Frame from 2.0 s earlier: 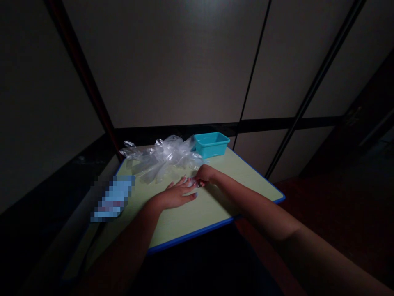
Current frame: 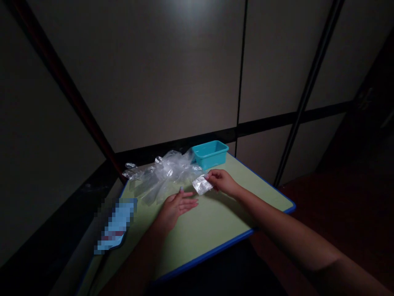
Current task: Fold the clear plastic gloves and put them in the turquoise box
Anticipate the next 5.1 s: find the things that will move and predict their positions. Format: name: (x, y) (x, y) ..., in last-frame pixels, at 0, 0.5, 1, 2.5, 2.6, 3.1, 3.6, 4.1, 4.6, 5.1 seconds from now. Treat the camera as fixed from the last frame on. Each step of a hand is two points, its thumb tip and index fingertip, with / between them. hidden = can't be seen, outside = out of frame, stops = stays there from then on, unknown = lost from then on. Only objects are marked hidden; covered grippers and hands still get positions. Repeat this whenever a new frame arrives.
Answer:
folded clear plastic glove: (202, 184) (238, 174) (242, 172) (237, 197) (232, 196) (226, 198) (227, 201) (224, 203) (224, 199) (224, 199)
turquoise plastic box: (210, 155) (210, 155) (211, 153) (243, 196) (243, 195) (239, 196) (239, 196) (238, 197) (238, 194) (234, 186)
left hand: (185, 187)/(193, 194) (199, 160)/(197, 164) (201, 155)/(200, 156) (224, 209)/(224, 208) (227, 209)/(228, 208) (244, 234)/(236, 218) (242, 229)/(236, 216) (237, 230)/(235, 217) (232, 228)/(234, 216) (211, 212)/(210, 198)
right hand: (205, 177)/(208, 182) (240, 169)/(241, 174) (243, 167)/(242, 173) (236, 198)/(238, 200) (234, 196)/(234, 199) (232, 199)/(228, 203) (235, 200)/(226, 200) (236, 196)/(233, 202) (243, 188)/(241, 186) (246, 191)/(249, 193)

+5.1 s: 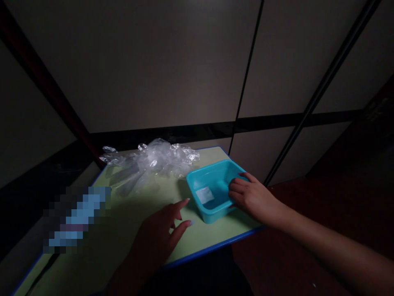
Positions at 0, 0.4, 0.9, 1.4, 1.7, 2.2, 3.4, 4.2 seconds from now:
turquoise plastic box: (218, 190) (225, 163) (211, 153) stops
clear plastic glove: hidden hidden hidden hidden (143, 177) (151, 180) (158, 175) (163, 188)
left hand: (185, 220)/(188, 202) (166, 188)/(166, 183) (151, 182)/(144, 171) (142, 181)/(137, 177) (142, 177)/(142, 176) (145, 175)/(146, 173) (153, 177)/(156, 177) (154, 176)/(167, 175)
right hand: (230, 198)/(234, 201) (232, 169)/(235, 170) (216, 157)/(218, 155) (180, 177)/(179, 168) (150, 203)/(150, 191) (159, 183)/(157, 180) (182, 160)/(179, 158) (164, 172)/(158, 179)

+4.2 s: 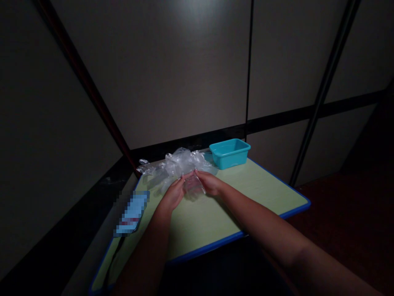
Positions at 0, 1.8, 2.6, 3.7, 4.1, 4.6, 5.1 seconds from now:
clear plastic glove: (193, 184) (192, 193) (188, 188) (186, 179) (189, 186) (185, 177) (186, 186)
left hand: (186, 173)/(195, 173) (179, 176)/(176, 176) (163, 175)/(166, 171) (159, 172)/(161, 166) (165, 176)/(168, 172) (148, 174)/(160, 170) (157, 172)/(151, 170)
right hand: (193, 170)/(188, 177) (195, 175)/(199, 172) (201, 167)/(204, 169) (201, 168)/(205, 169) (202, 175)/(204, 174) (204, 168)/(200, 165) (203, 169)/(204, 177)

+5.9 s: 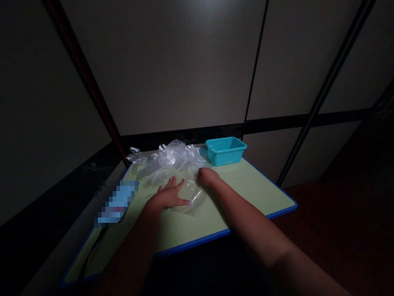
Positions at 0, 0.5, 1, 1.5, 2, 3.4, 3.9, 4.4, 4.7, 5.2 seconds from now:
clear plastic glove: (183, 193) (184, 195) (186, 197) (185, 200) (186, 206) (188, 203) (190, 201) (190, 203) stops
left hand: (191, 203)/(184, 179) (192, 204)/(188, 181) (186, 185)/(177, 170) (184, 182)/(182, 172) (195, 189)/(188, 174) (186, 187)/(180, 177) (211, 199)/(203, 179) (213, 198)/(207, 182) (207, 194)/(200, 179) (192, 187)/(183, 174)
right hand: (197, 179)/(199, 177) (196, 176)/(198, 175) (187, 170)/(186, 170) (179, 200)/(178, 184) (195, 208)/(189, 178) (207, 206)/(200, 176) (207, 199)/(201, 174) (207, 200)/(202, 174) stops

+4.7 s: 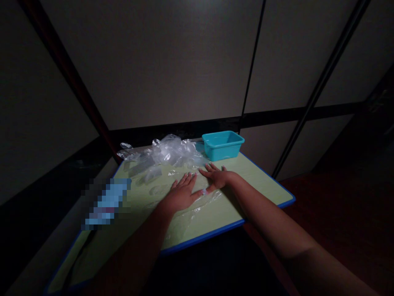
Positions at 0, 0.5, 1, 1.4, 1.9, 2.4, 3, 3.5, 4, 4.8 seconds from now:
clear plastic glove: (187, 201) (184, 202) (182, 200) (183, 195) (182, 194) (182, 199) (183, 199) (182, 194) (184, 192) (182, 195)
left hand: (204, 191)/(197, 175) (188, 184)/(178, 170) (188, 189)/(178, 171) (187, 183)/(179, 167) (206, 187)/(200, 173) (196, 185)/(186, 175) (188, 183)/(180, 169) (194, 202)/(189, 177) (198, 191)/(190, 172) (190, 206)/(180, 193)
right hand: (204, 195)/(199, 169) (203, 194)/(200, 168) (187, 193)/(182, 177) (196, 184)/(198, 168) (200, 195)/(193, 169) (196, 199)/(193, 171) (197, 200)/(193, 170) (194, 176)/(188, 169) (191, 182)/(187, 171) (199, 179)/(196, 169)

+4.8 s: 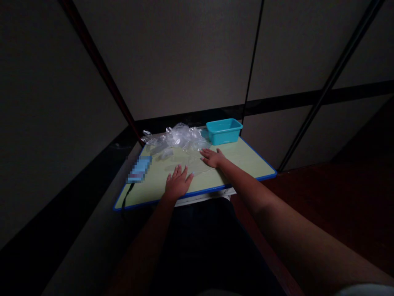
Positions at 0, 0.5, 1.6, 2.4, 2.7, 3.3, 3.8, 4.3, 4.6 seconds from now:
left hand: (192, 175)/(186, 167) (179, 178)/(171, 169) (192, 180)/(186, 163) (193, 177)/(184, 162) (198, 169)/(191, 160) (208, 163)/(202, 156) (190, 172)/(181, 164) (183, 175)/(176, 165) (213, 172)/(212, 159)
right hand: (201, 158)/(200, 151) (205, 154)/(205, 148) (180, 165)/(181, 157) (205, 166)/(206, 157) (205, 168)/(209, 153) (208, 165)/(208, 154) (212, 169)/(208, 157) (212, 169)/(208, 156) (210, 166)/(212, 154)

